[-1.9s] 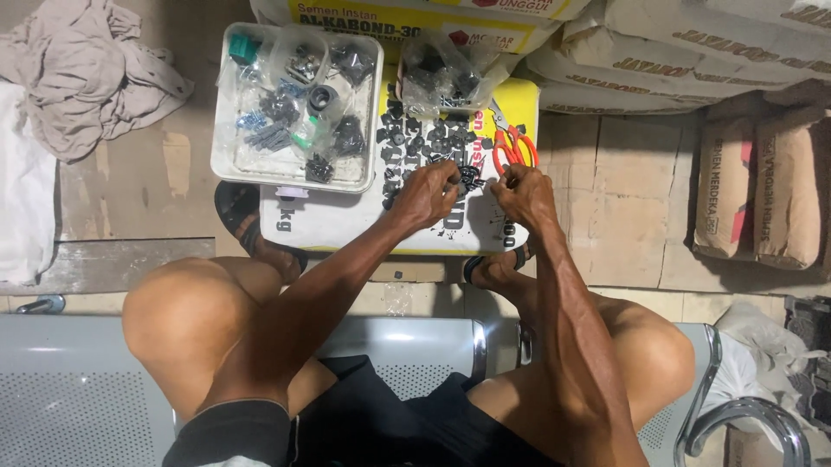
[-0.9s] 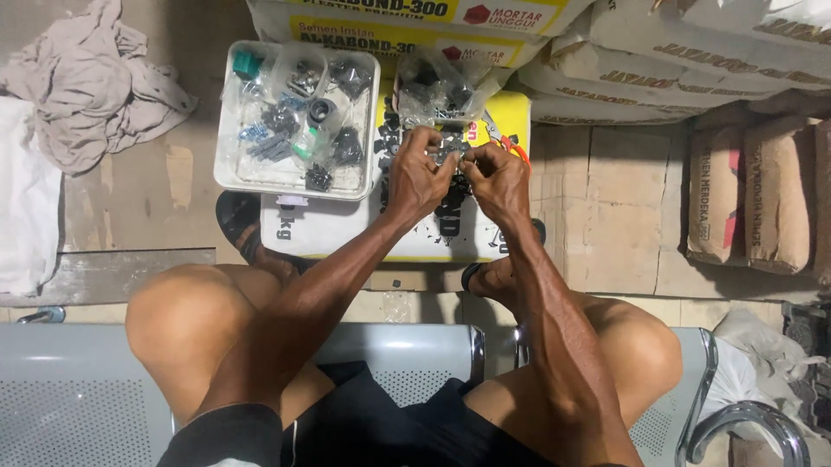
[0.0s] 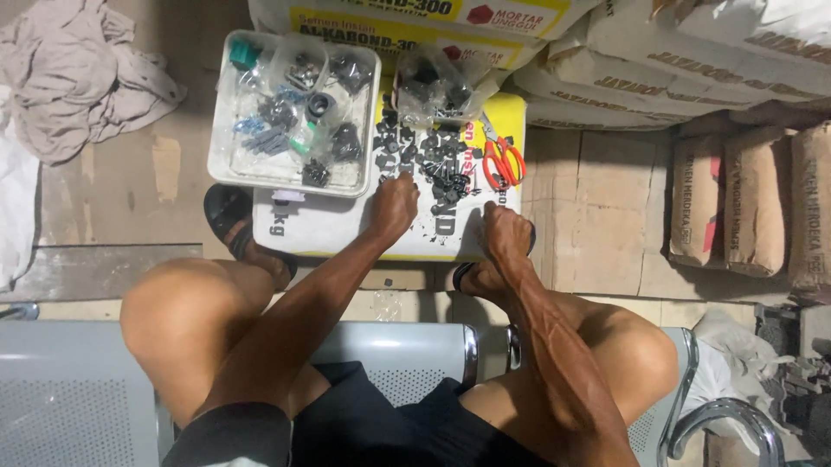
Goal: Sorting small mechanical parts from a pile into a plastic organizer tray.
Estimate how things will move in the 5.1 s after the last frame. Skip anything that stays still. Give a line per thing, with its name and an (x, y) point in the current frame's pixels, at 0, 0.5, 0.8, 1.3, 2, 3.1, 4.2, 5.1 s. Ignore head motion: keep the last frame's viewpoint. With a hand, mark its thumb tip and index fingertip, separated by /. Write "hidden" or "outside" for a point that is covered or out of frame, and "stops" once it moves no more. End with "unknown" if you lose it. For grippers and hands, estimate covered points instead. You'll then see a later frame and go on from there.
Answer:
small black plastic clip: hidden hidden (432, 185) (442, 174) (459, 164) (463, 170) hidden hidden
left hand: (415, 195)/(411, 193) (416, 195)/(413, 197) (441, 186)/(439, 187) (452, 173)/(458, 171) (443, 172)/(448, 178) (460, 167)/(457, 170) (416, 194)/(418, 195) (447, 163)/(450, 168)
right hand: (491, 222)/(486, 219) (488, 252)/(497, 229) (482, 236)/(492, 216) (477, 189)/(482, 183) (476, 167)/(474, 163) (465, 177)/(469, 164) (465, 203)/(472, 194) (478, 168)/(476, 157)

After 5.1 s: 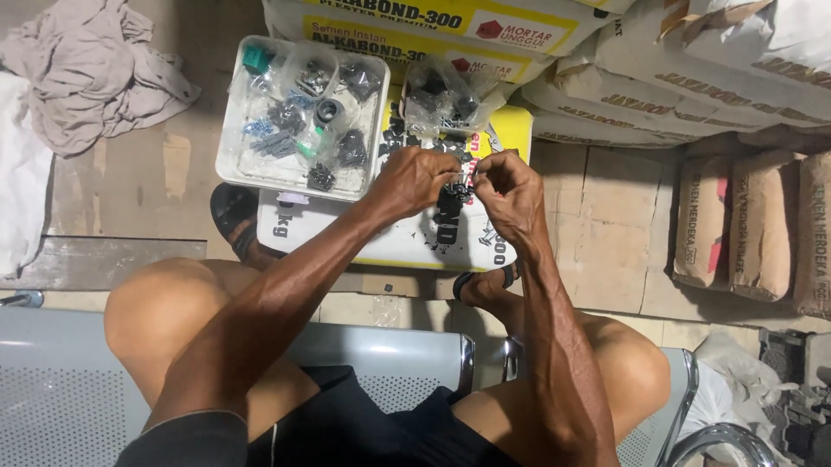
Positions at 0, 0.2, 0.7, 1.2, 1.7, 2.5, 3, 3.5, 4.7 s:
small black plastic clip: (464, 174) (465, 187) (470, 168) (471, 194) hidden hidden hidden hidden hidden
left hand: (450, 173)/(453, 178) (457, 181)/(449, 195) (462, 163)/(466, 163) (429, 171)/(434, 169) (411, 198)/(412, 190) (461, 172)/(462, 172) (458, 160)/(458, 165) (466, 176)/(464, 176) (429, 185)/(430, 188)
right hand: (481, 180)/(480, 168) (467, 191)/(466, 186) (463, 179)/(474, 171) (473, 204)/(481, 196) (481, 224)/(480, 214) (475, 177)/(474, 170) (464, 166)/(466, 159) (471, 185)/(476, 182) (465, 187)/(464, 185)

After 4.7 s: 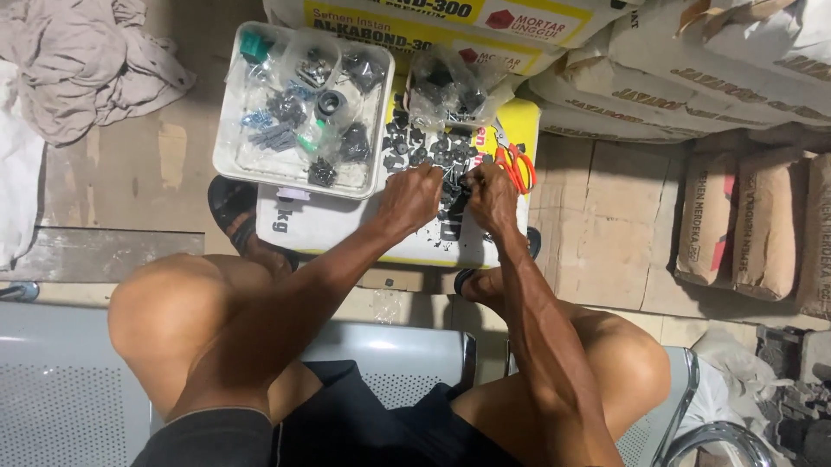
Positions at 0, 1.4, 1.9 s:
left hand: (435, 182)/(435, 185) (473, 161)/(471, 159) (469, 153)/(472, 159)
right hand: (471, 184)/(469, 181) (484, 168)/(489, 165) (485, 164)/(489, 164)

